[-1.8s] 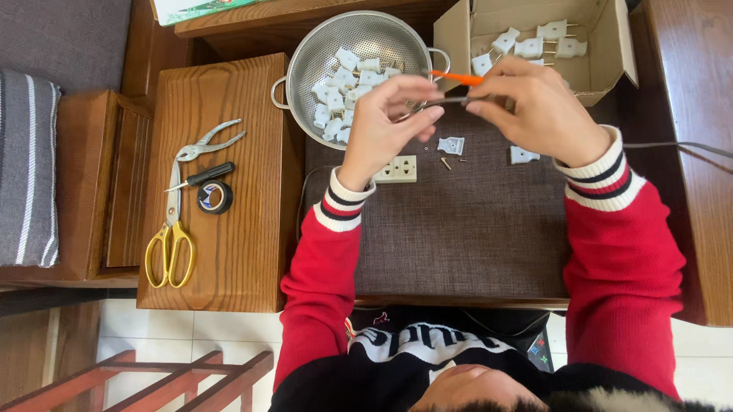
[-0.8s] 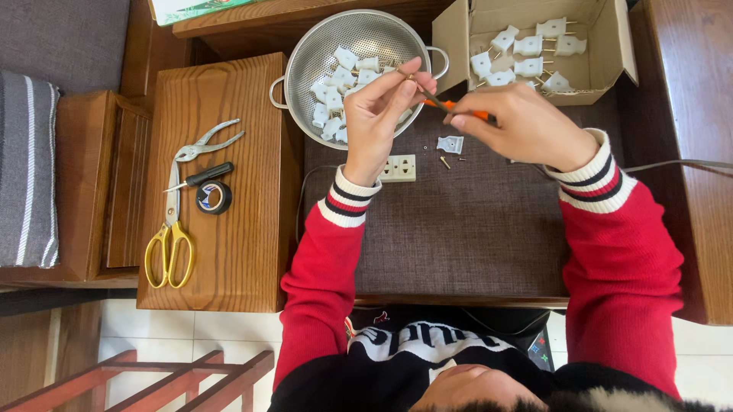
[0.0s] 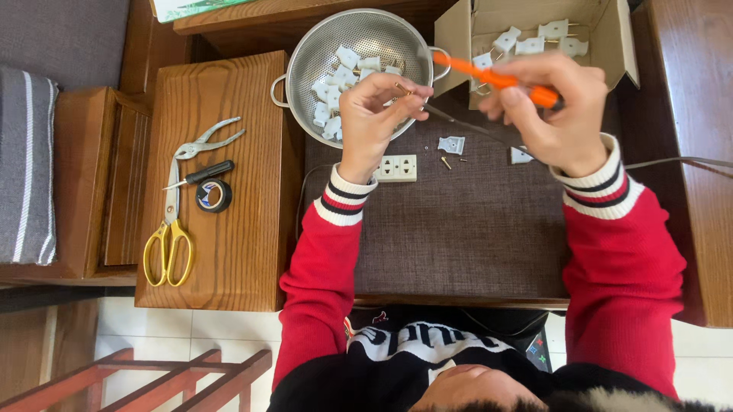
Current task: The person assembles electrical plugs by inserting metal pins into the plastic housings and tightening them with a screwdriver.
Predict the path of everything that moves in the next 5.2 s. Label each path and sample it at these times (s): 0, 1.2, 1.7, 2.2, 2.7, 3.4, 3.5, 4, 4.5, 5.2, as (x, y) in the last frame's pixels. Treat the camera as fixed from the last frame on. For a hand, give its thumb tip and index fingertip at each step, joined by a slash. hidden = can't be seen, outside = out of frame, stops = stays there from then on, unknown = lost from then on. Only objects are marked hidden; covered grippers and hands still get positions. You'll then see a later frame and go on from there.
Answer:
orange screwdriver: (495, 78) (480, 85) (492, 85) (487, 93) (485, 88) (487, 92) (486, 92) (484, 91) (487, 90) (488, 80)
dark electrical cable: (515, 145) (504, 140) (483, 116) (489, 110) (488, 101) (487, 105) (487, 106) (495, 116) (517, 141) (521, 140)
brass plug pin: (404, 89) (441, 111) (416, 86) (408, 78) (409, 82) (409, 81) (410, 81) (412, 78) (415, 75) (410, 71)
left hand: (423, 98)/(415, 92) (443, 118)/(445, 104) (418, 90)/(425, 83) (412, 84)/(419, 79) (412, 87)/(414, 82) (411, 86)/(417, 81) (412, 88)/(417, 80) (413, 86)/(420, 82) (420, 88)/(425, 81) (414, 83)/(420, 79)
right hand: (507, 78)/(499, 71) (503, 102)/(484, 81) (502, 81)/(500, 73) (498, 84)/(495, 88) (491, 81)/(494, 82) (496, 86)/(494, 86) (491, 87)/(492, 89) (482, 91)/(488, 89) (498, 84)/(502, 86) (510, 75)/(522, 51)

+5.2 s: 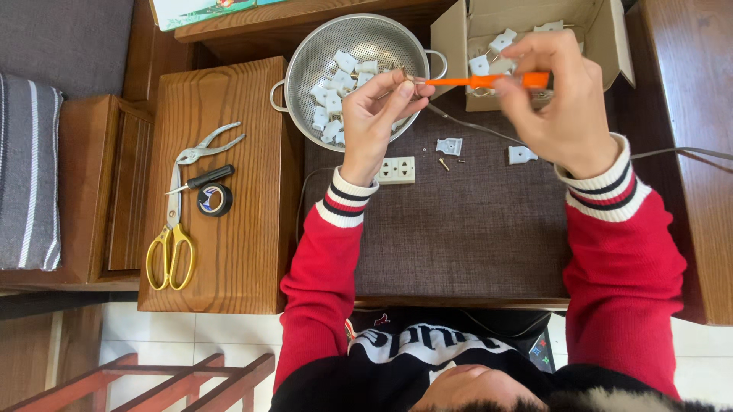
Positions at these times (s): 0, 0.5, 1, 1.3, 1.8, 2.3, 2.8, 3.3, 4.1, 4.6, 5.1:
orange screwdriver: (482, 81) (483, 81) (482, 82) (491, 82) (474, 119) (474, 129) (459, 145) (496, 103) (497, 91) (491, 82) (487, 83)
dark electrical cable: (513, 140) (523, 145) (512, 140) (528, 148) (615, 162) (620, 162) (542, 194) stops
brass plug pin: (405, 74) (405, 74) (405, 74) (402, 74) (418, 86) (413, 83) (388, 74) (405, 82) (417, 85) (416, 85) (412, 81)
left hand: (409, 86)/(415, 82) (409, 86)/(417, 81) (408, 84)/(418, 80) (408, 84)/(418, 84) (421, 97)/(430, 97) (418, 95)/(425, 90) (399, 86)/(403, 87) (412, 92)/(419, 90) (421, 96)/(426, 90) (419, 94)/(423, 87) (414, 91)/(416, 82)
right hand: (503, 77)/(515, 53) (515, 73)/(516, 57) (512, 75)/(517, 61) (498, 79)/(510, 77) (445, 127)/(453, 108) (446, 135)/(448, 130) (429, 160)/(437, 148) (528, 122)/(504, 90) (502, 75)/(536, 62) (525, 62)/(512, 66) (506, 67)/(519, 85)

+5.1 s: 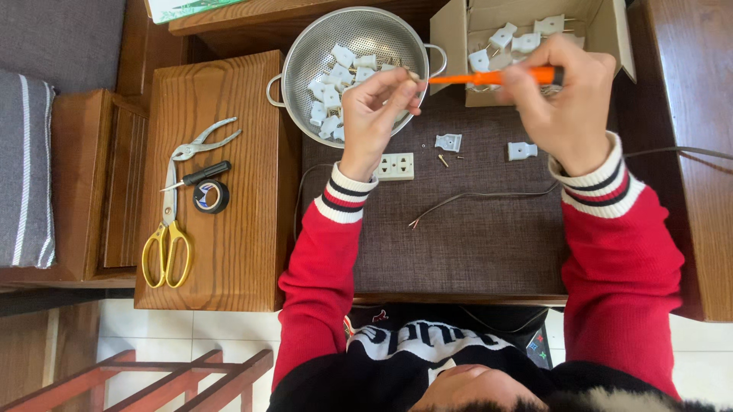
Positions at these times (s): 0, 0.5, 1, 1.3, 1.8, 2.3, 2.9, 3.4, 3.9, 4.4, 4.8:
orange screwdriver: (489, 78) (477, 75) (483, 74) (480, 76) (481, 85) (477, 81) (504, 109) (552, 110) stops
white plug housing half: (522, 150) (522, 150) (522, 150) (522, 150) (522, 150) (522, 150) (522, 150) hidden hidden hidden (485, 139)
brass plug pin: (412, 76) (403, 71) (408, 75) (405, 72) (408, 73) (404, 70) (407, 66) (418, 74) (419, 92) (416, 76) (417, 76)
left hand: (414, 86)/(416, 77) (405, 81)/(408, 71) (408, 85)/(413, 74) (407, 83)/(410, 71) (407, 83)/(412, 73) (405, 81)/(409, 68) (407, 78)/(412, 71) (417, 86)/(420, 77) (428, 97)/(417, 95) (421, 89)/(422, 84) (419, 90)/(422, 82)
right hand: (508, 61)/(521, 80) (489, 75)/(509, 67) (520, 62)/(513, 55) (518, 64)/(507, 64) (501, 70)/(510, 93) (465, 93)/(479, 76) (497, 117)/(506, 107) (469, 144)/(466, 130) (487, 149)/(486, 128) (502, 153)/(503, 131) (476, 146)/(485, 138)

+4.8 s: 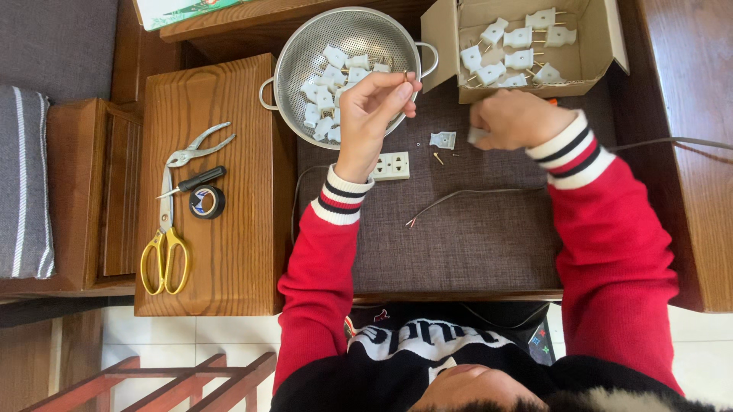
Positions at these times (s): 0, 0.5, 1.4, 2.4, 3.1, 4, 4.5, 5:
white plug housing half: (476, 136) (453, 102) (441, 101) (431, 93) (418, 88) (436, 96) (435, 103) (431, 104)
brass plug pin: (439, 158) (439, 158) (439, 158) (439, 158) (439, 160) (436, 86) (422, 85) (422, 82)
left hand: (408, 89)/(411, 81) (410, 87)/(413, 77) (424, 93)/(430, 91) (420, 86)/(417, 60) (403, 78)/(408, 63) (426, 94)/(429, 78) (426, 92)/(433, 85) (423, 87)/(428, 85)
right hand: (469, 143)/(479, 135) (462, 100)/(433, 90) (448, 98)/(427, 91) (442, 84)/(424, 75) (442, 161)/(440, 158) (440, 84)/(445, 80) (432, 86)/(432, 86) (432, 88)/(432, 87)

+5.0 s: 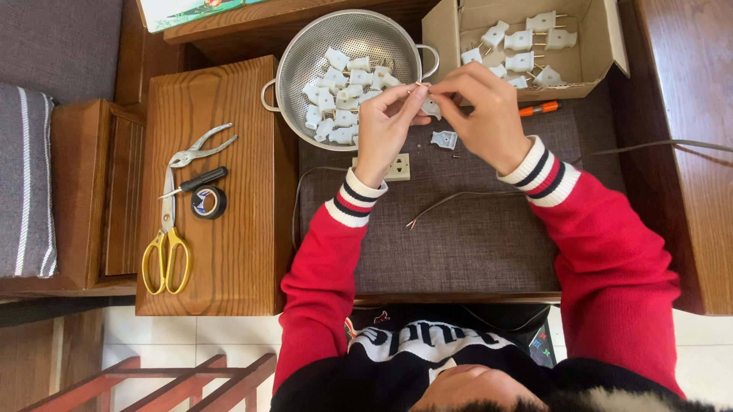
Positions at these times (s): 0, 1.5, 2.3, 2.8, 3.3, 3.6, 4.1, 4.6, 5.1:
white plug housing half: (432, 106) (433, 107) (432, 110) (432, 109) (436, 100) (436, 102) (437, 105) (421, 91) (416, 90)
white plug housing half: (444, 140) (444, 140) (444, 140) (444, 140) (444, 140) (444, 140) (444, 140) (440, 139) (435, 125)
brass plug pin: hidden hidden hidden hidden (424, 105) (418, 104) (409, 101) (399, 99) hidden
brass plug pin: (423, 85) (425, 87) (424, 87) (428, 93) (426, 89) (426, 90) (412, 88) (399, 87) (394, 86)
left hand: (424, 90)/(429, 88) (425, 92)/(429, 83) (421, 90)/(425, 78) (424, 93)/(428, 90) (420, 90)/(423, 84) (423, 91)/(425, 86) (428, 95)/(431, 82) (404, 83)/(411, 73) (400, 83)/(407, 75)
right hand: (433, 91)/(433, 89) (430, 97)/(434, 88) (427, 97)/(427, 95) (432, 99)/(435, 99) (437, 85)/(425, 86) (432, 90)/(427, 87) (432, 91)/(435, 92) (441, 154)/(435, 128) (439, 132)/(441, 118)

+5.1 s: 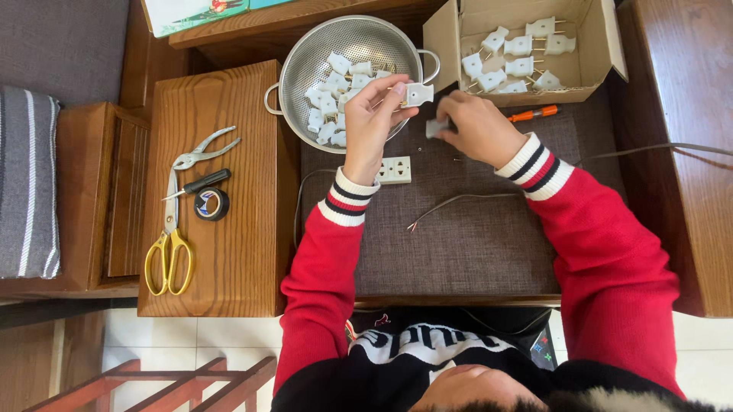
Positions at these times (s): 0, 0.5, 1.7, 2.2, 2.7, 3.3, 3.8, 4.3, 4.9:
white plug housing half: (418, 94) (418, 92) (436, 102) (436, 101) (434, 105) (412, 91) (402, 84) (392, 78) (398, 79)
white plug housing half: (436, 128) (440, 123) (437, 97) (436, 97) (434, 104) (412, 88) (403, 82) (393, 76) (397, 76)
brass plug pin: hidden hidden hidden hidden (410, 105) (389, 84) (382, 78) (375, 70) hidden
brass plug pin: (396, 89) (396, 89) hidden hidden (413, 92) (398, 72) (389, 67) (383, 59) hidden
left hand: (402, 86)/(409, 79) (401, 85)/(408, 79) (423, 96)/(425, 77) (417, 91)/(424, 79) (427, 103)/(423, 76) (412, 93)/(405, 73) (402, 85)/(396, 71) (394, 81)/(378, 55) (400, 86)/(394, 58)
right hand: (440, 135)/(443, 121) (441, 132)/(446, 122) (436, 105)/(428, 90) (434, 106)/(429, 92) (442, 95)/(443, 94) (433, 104)/(431, 124) (426, 180)/(422, 175) (459, 159)/(455, 151) (423, 153)/(425, 152)

